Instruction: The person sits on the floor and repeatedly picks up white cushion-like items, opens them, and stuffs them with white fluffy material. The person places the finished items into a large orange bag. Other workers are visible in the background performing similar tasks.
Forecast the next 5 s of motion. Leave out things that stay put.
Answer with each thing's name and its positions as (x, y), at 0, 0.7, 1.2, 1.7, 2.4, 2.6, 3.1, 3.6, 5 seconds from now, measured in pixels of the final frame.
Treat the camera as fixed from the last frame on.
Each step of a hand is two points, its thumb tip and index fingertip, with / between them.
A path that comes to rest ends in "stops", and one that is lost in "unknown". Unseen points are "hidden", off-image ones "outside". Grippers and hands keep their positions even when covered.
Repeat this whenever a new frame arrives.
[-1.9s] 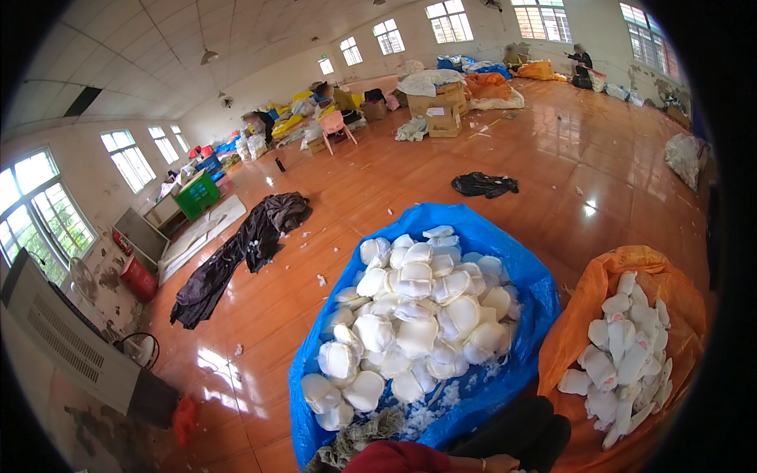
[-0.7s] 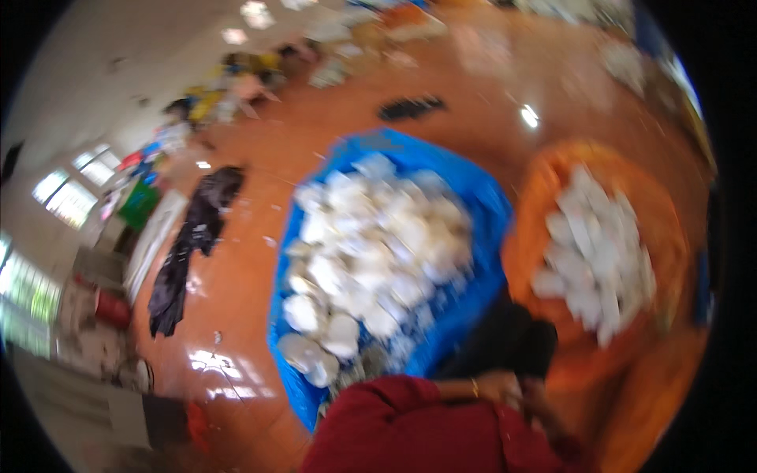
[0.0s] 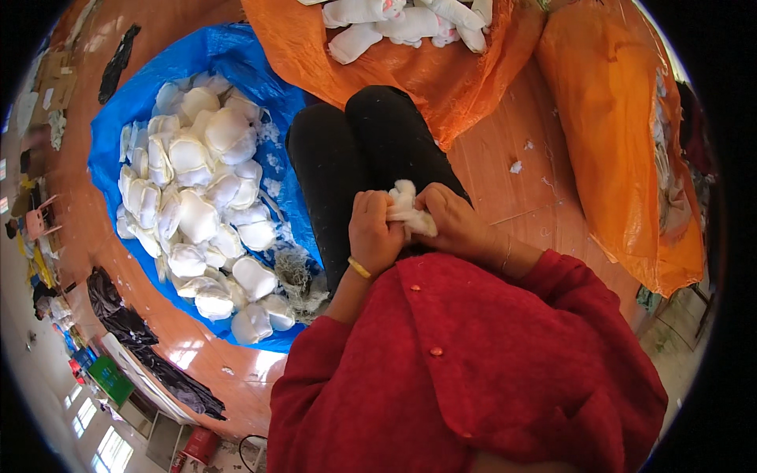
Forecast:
white fabric plush shell with pink detail: (409, 213) (419, 197) (429, 186) (421, 179) (426, 214) (438, 214) (419, 207) (431, 180) (411, 208)
left hand: (396, 211)/(390, 207) (402, 215)/(396, 193) (408, 192)/(405, 181) (414, 214)/(396, 172) (419, 237)/(399, 209) (435, 236)/(424, 201) (428, 228)/(408, 199) (437, 198)/(416, 182) (424, 229)/(395, 208)
right hand: (415, 235)/(420, 209) (429, 211)/(438, 181) (429, 211)/(441, 173) (418, 188)/(435, 166) (432, 228)/(439, 201) (435, 223)/(434, 191) (434, 207)/(441, 198) (438, 162)/(431, 146) (433, 192)/(440, 200)

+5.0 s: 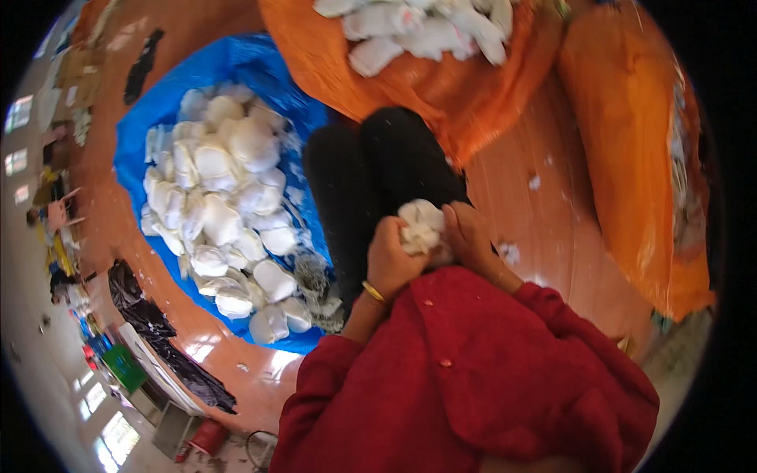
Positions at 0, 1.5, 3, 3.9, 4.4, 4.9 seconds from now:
white fabric plush shell with pink detail: (421, 226) (439, 222) (434, 245) (435, 243) (428, 230) (425, 196)
left hand: (432, 246)/(405, 225) (426, 245)/(430, 238) (416, 259)/(414, 243) (423, 249)/(430, 238) (418, 260)/(430, 246) (406, 276)/(406, 274)
right hand: (443, 211)/(450, 220) (435, 174)/(444, 195) (416, 207)/(428, 214) (410, 198)/(421, 207) (410, 187)/(419, 197) (432, 159)/(440, 158)

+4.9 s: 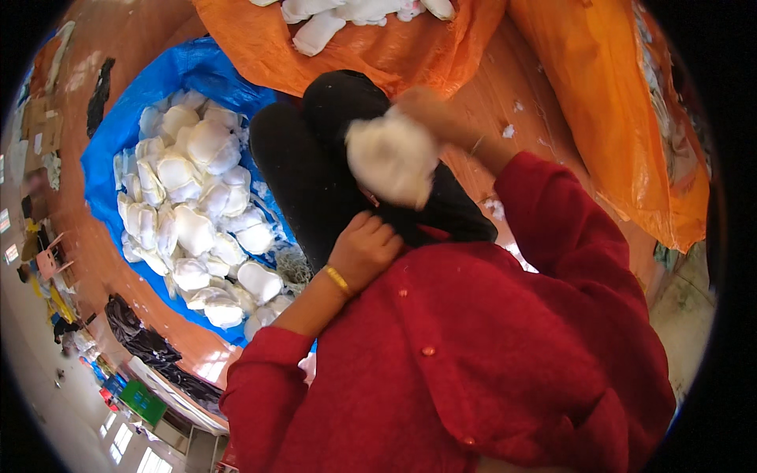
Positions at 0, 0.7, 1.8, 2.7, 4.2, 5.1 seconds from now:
white fabric plush shell with pink detail: (392, 158) (399, 185) (412, 195) (420, 188) (415, 148) (420, 139)
left hand: (387, 246)/(386, 243) (393, 216)/(394, 167) (398, 244)/(405, 234) (402, 217)/(408, 204) (431, 183)/(430, 168) (441, 168)/(436, 149)
right hand: (390, 117)/(400, 115) (389, 104)/(387, 100) (399, 133)/(405, 150) (394, 133)/(399, 151) (391, 152)/(396, 148) (414, 159)/(421, 150)

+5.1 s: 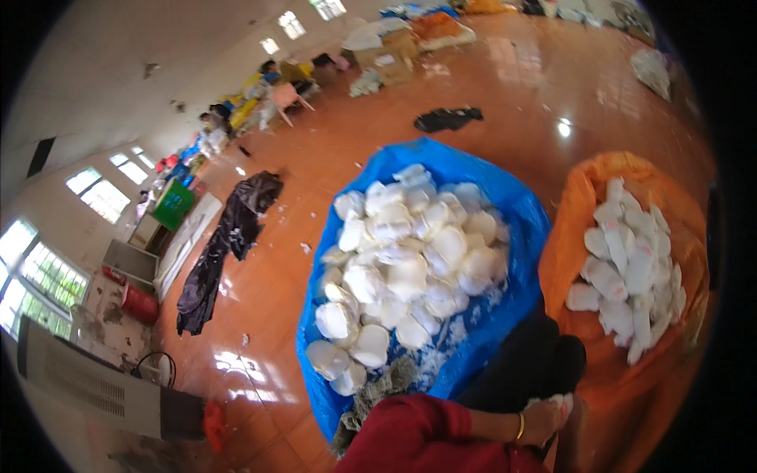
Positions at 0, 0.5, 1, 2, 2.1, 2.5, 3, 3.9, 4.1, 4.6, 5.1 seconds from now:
white fabric plush shell with pink detail: (561, 407) (550, 396) (536, 405) (530, 423) (530, 421) (524, 417) (532, 415) (524, 419) (524, 423) (521, 412) (536, 386)
left hand: (550, 430)/(558, 419) (541, 426)/(544, 422) (545, 393)/(554, 370) (537, 420)/(542, 408) (541, 414)/(542, 403) (543, 392)/(526, 396) (534, 368)/(526, 384) (522, 424)/(508, 434) (523, 429)/(511, 440) (517, 383)/(502, 391) (531, 375)/(538, 355)
right hand: (549, 413)/(555, 412) (559, 382)/(560, 381) (566, 367)/(558, 377) (513, 433)/(533, 412) (514, 435)/(534, 412) (512, 433)/(530, 414) (542, 434)/(550, 409) (532, 418)/(540, 403) (533, 415)/(534, 406) (540, 417)/(535, 414) (547, 393)/(548, 389)

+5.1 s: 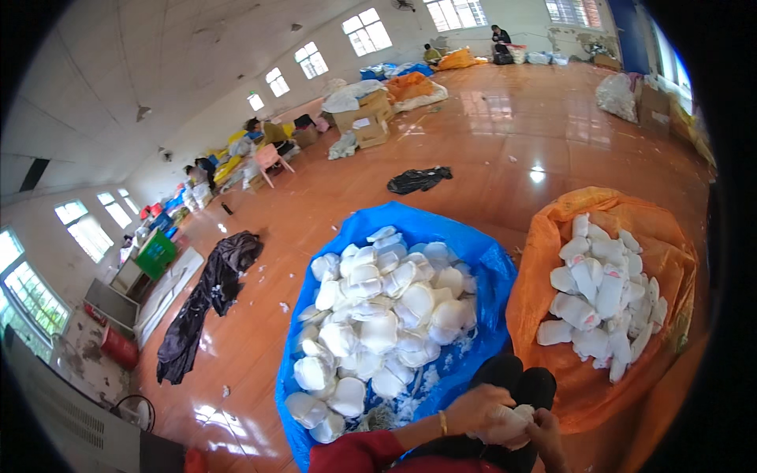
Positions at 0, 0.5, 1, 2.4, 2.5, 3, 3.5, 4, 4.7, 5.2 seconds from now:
white fabric plush shell with pink detail: (511, 426) (487, 448) (495, 445) (506, 434) (507, 434) (513, 439) (508, 441) (505, 447) stops
left hand: (504, 415)/(510, 396) (491, 438)/(495, 433) (510, 437)/(505, 439) (504, 428)/(512, 413) (504, 426)/(510, 411) (503, 436)/(508, 421) (502, 429)/(506, 414) (505, 434)/(512, 428) (491, 447)/(505, 435) (488, 446)/(504, 435)
right hand: (524, 430)/(525, 426) (510, 437)/(513, 434) (505, 423)/(512, 426) (528, 413)/(523, 407) (526, 413)/(526, 410) (532, 419)/(533, 415) (529, 421)/(525, 417) (525, 438)/(525, 430) (524, 445)/(528, 436) (517, 453)/(522, 448)

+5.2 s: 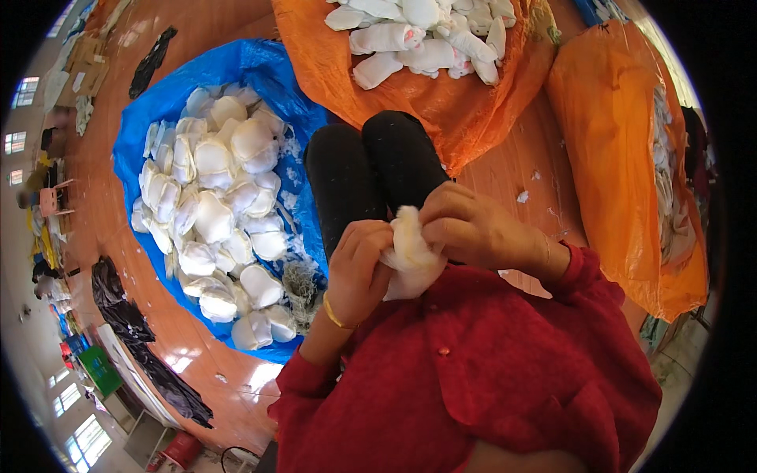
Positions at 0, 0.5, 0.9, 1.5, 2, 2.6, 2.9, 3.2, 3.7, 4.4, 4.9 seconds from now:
white fabric plush shell with pink detail: (412, 255) (412, 279) (408, 286) (392, 253) (381, 230) (399, 228) (402, 235) (394, 235) (383, 239) (355, 217) (345, 199)
left hand: (389, 257)/(394, 234) (392, 289)/(404, 277) (380, 299)/(399, 281) (390, 274)/(380, 265) (372, 239)/(361, 201) (300, 223)/(289, 217) (372, 227)/(375, 206) (278, 196)/(277, 190) (394, 232)/(373, 223) (321, 187)/(318, 182) (349, 226)/(341, 216)
right hand: (434, 246)/(433, 240) (446, 294)/(446, 287) (434, 276)/(435, 275) (395, 291)/(356, 244) (390, 243)/(386, 208) (393, 232)/(398, 196) (391, 248)/(391, 211) (404, 251)/(396, 213) (393, 258)/(382, 225) (402, 252)/(379, 204) (431, 164)/(413, 163)

